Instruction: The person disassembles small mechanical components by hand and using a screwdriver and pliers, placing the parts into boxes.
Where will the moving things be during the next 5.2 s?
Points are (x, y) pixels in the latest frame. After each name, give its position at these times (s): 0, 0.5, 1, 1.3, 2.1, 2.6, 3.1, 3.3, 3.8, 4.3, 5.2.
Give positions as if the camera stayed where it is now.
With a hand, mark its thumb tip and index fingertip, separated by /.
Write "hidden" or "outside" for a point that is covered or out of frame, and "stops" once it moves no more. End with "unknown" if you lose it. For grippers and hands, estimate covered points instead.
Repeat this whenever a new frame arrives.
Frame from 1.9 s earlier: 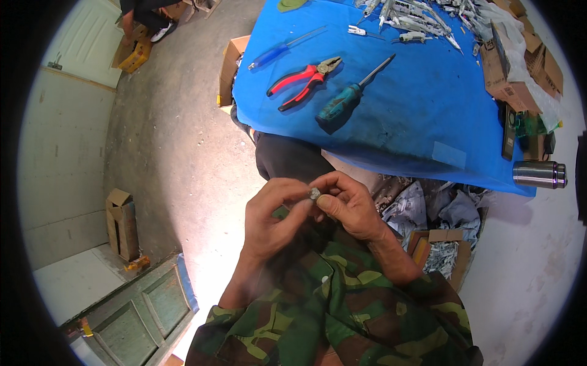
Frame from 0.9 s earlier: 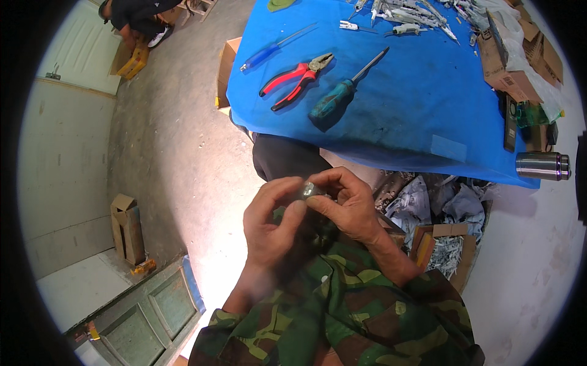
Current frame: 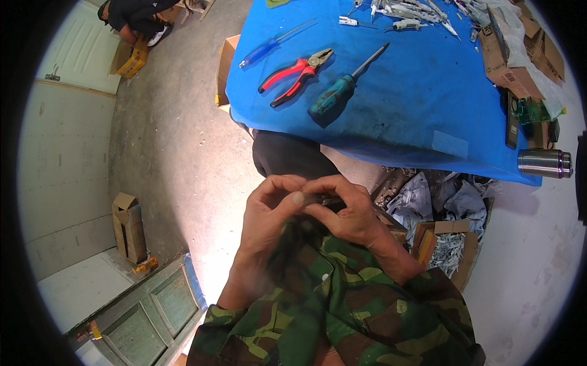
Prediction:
teal-handled screwdriver: (342, 86) (342, 86) (342, 86) (342, 86) (342, 86) (342, 86) (342, 86) (342, 86) (320, 74) (314, 73) (325, 54)
red and black pliers: (302, 70) (302, 70) (302, 70) (302, 70) (302, 70) (299, 74) (302, 55) (307, 47) stops
small dark motor with metal prongs: (318, 180) (333, 167) (353, 160) (352, 156) (390, 65) (380, 29) (393, 41) (395, 41) (401, 34) (398, 31) (372, 46)
long white plastic component frame: hidden hidden (333, 184) (328, 168) (369, 50) (365, 14) (390, 12) (391, 16) (397, 16) (395, 15) (355, 32)
left hand: (301, 196)/(297, 187) (301, 191)/(303, 182) (333, 202)/(325, 185) (317, 180)/(316, 166) (289, 117)/(277, 105) (291, 101)/(272, 74) (295, 77)/(282, 55) (309, 76)/(296, 54) (314, 91)/(307, 75) (308, 90)/(299, 75) (319, 90)/(321, 67)
right hand: (308, 208)/(311, 188) (328, 180)/(332, 156) (352, 161)/(357, 149) (353, 156)/(354, 139) (398, 68)/(389, 65) (388, 29)/(373, 27) (400, 33)/(386, 29) (400, 34)/(388, 28) (404, 34)/(394, 27) (402, 32)/(392, 28) (378, 47)/(364, 43)

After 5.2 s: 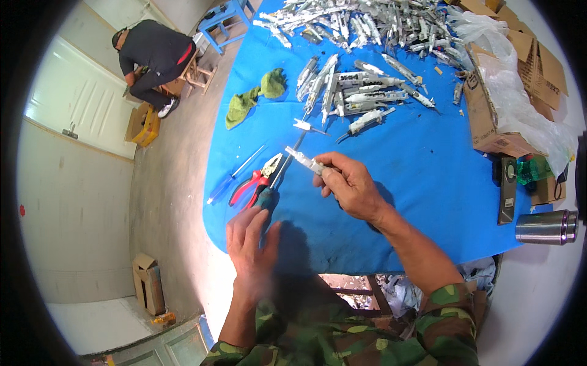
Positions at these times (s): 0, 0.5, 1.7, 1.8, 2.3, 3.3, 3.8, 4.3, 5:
small dark motor with metal prongs: (320, 169) (310, 200) (307, 201) (307, 201) (307, 200) (309, 192) (312, 186) (314, 182) (317, 178)
long white plastic component frame: (300, 157) (294, 199) (293, 207) (293, 207) (294, 206) (297, 199) (298, 193) (300, 187) (304, 184)
left hand: (272, 226)/(264, 212) (290, 207)/(287, 186) (294, 215)/(286, 211) (294, 215)/(286, 211) (295, 214)/(289, 211) (299, 206)/(292, 214) (302, 200)/(295, 210) (303, 196)/(297, 206) (308, 193)/(305, 200)
right hand: (324, 172)/(313, 165) (313, 201)/(305, 197) (310, 211)/(308, 195) (310, 211)/(307, 194) (311, 209)/(306, 194) (311, 200)/(312, 189) (311, 195)/(315, 185) (313, 189)/(319, 183) (314, 183)/(322, 180)

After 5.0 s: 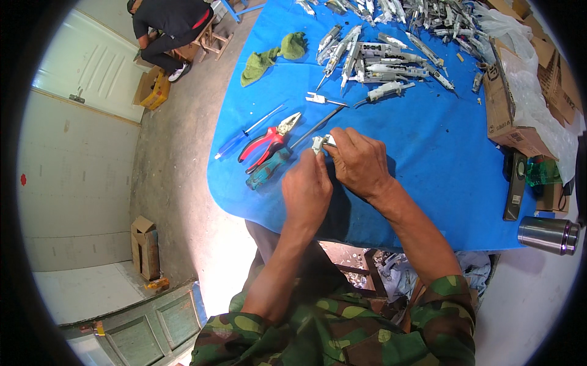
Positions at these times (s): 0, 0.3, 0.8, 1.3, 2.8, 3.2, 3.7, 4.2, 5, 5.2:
small dark motor with metal prongs: (331, 141) (332, 140) (330, 146) (317, 163) (342, 135) (344, 134) (348, 130) (308, 221) (310, 250) (380, 244)
long white plastic component frame: (317, 145) (319, 144) (312, 149) (300, 166) (301, 184) (279, 192) (253, 208) (240, 231) (291, 248) (356, 242)
left hand: (321, 154)/(317, 162) (324, 152)/(321, 161) (310, 159)/(303, 156) (300, 176)/(288, 177) (307, 189)/(299, 184) (287, 198)/(279, 194) (255, 216)/(254, 213) (247, 242)/(250, 232) (283, 261)/(280, 249) (286, 260)/(285, 248)
right hand: (328, 145)/(337, 143) (328, 144)/(337, 142) (325, 154)/(324, 140) (316, 172)/(314, 160) (335, 139)/(336, 127) (339, 138)/(340, 128) (341, 134)/(342, 124) (303, 228)/(300, 215) (288, 255)/(294, 244) (358, 251)/(366, 240)

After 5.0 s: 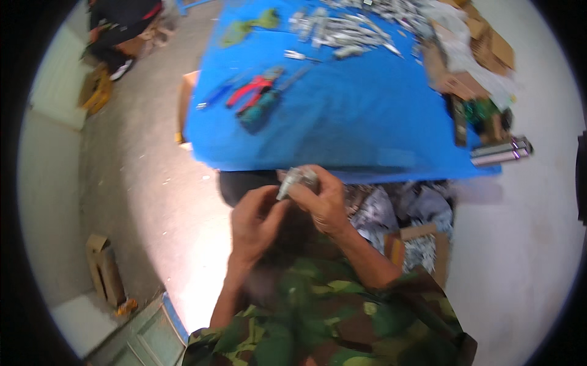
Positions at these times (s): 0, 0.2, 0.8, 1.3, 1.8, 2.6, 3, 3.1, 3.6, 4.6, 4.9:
small dark motor with metal prongs: (309, 178) (371, 157) (374, 173) (376, 185) (308, 204) (304, 204) (305, 204) (306, 203) (306, 203) (336, 143) (330, 141)
long white plastic component frame: (288, 184) (350, 160) hidden hidden hidden hidden hidden hidden hidden hidden hidden
left hand: (280, 203)/(275, 189) (280, 206)/(275, 195) (278, 197)/(275, 192) (294, 197)/(291, 187) (290, 198)/(291, 191) (284, 197)/(288, 193) (284, 195)/(288, 190) (284, 194)/(289, 190) (284, 193)/(289, 190) (247, 163)/(246, 157) (245, 143)/(235, 136)
right hand: (290, 187)/(291, 179) (355, 165)/(357, 159) (445, 258)/(443, 261) (370, 191)/(372, 177) (308, 208)/(306, 186) (298, 210)/(300, 188) (297, 211)/(301, 192) (298, 210)/(301, 190) (298, 209)/(301, 192) (333, 149)/(335, 135) (329, 147)/(329, 134)

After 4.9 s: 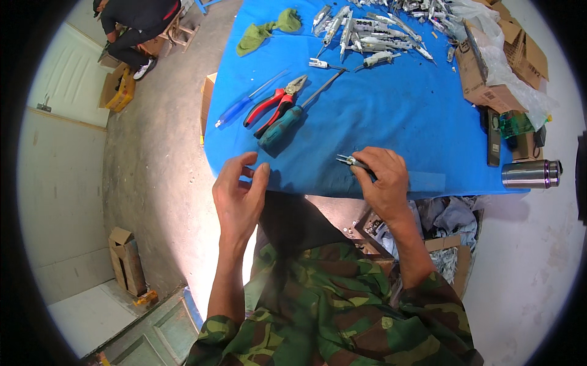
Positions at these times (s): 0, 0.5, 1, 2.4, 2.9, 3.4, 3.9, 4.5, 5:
teal-handled screwdriver: (295, 113) (296, 113) (286, 109) (306, 156) (311, 153) (342, 150) (332, 143) (353, 137) (386, 135)
left hand: (266, 166)/(256, 156) (278, 151)/(264, 131) (253, 142)/(244, 129) (231, 157)/(219, 139) (238, 156)/(221, 137) (293, 150)/(258, 128) (328, 128)/(290, 111) (364, 146)/(341, 121) (260, 127)/(253, 123)
right hand: (357, 169)/(358, 156) (356, 174)/(357, 158) (357, 173)/(357, 157) (355, 173)/(355, 161) (354, 172)/(354, 161) (353, 173)/(354, 161) (355, 171)/(356, 153) (312, 161)/(320, 120) (332, 130)/(352, 129)

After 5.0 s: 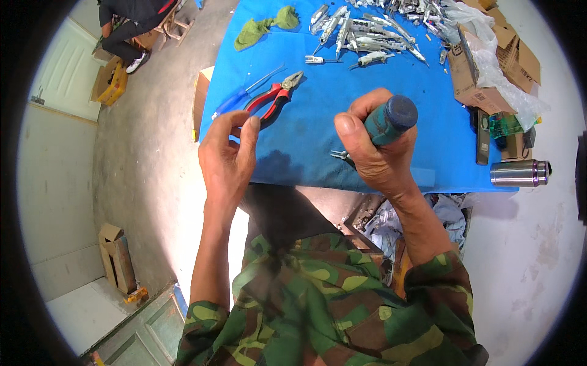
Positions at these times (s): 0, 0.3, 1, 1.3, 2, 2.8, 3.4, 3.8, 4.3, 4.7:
teal-handled screwdriver: (381, 128) (384, 126) (373, 118) (363, 118) (360, 118) (367, 128) (359, 129) (362, 132) stops
red and black pliers: (278, 93) (276, 95) (258, 63) (346, 75) hidden (357, 107) hidden (180, 54) (137, 29) (146, 23)
left hand: (259, 119)/(251, 116) (272, 120)/(252, 101) (229, 78)/(260, 78) (329, 142)/(296, 66) unknown
right hand: (330, 122)/(349, 122) (332, 121)/(353, 122) (326, 112)/(346, 116) (321, 119)/(341, 119) (318, 120)/(335, 122) (322, 128)/(342, 123) (316, 133)/(339, 131) (322, 134)/(339, 129) (324, 135)/(346, 138) (325, 133)/(343, 130)

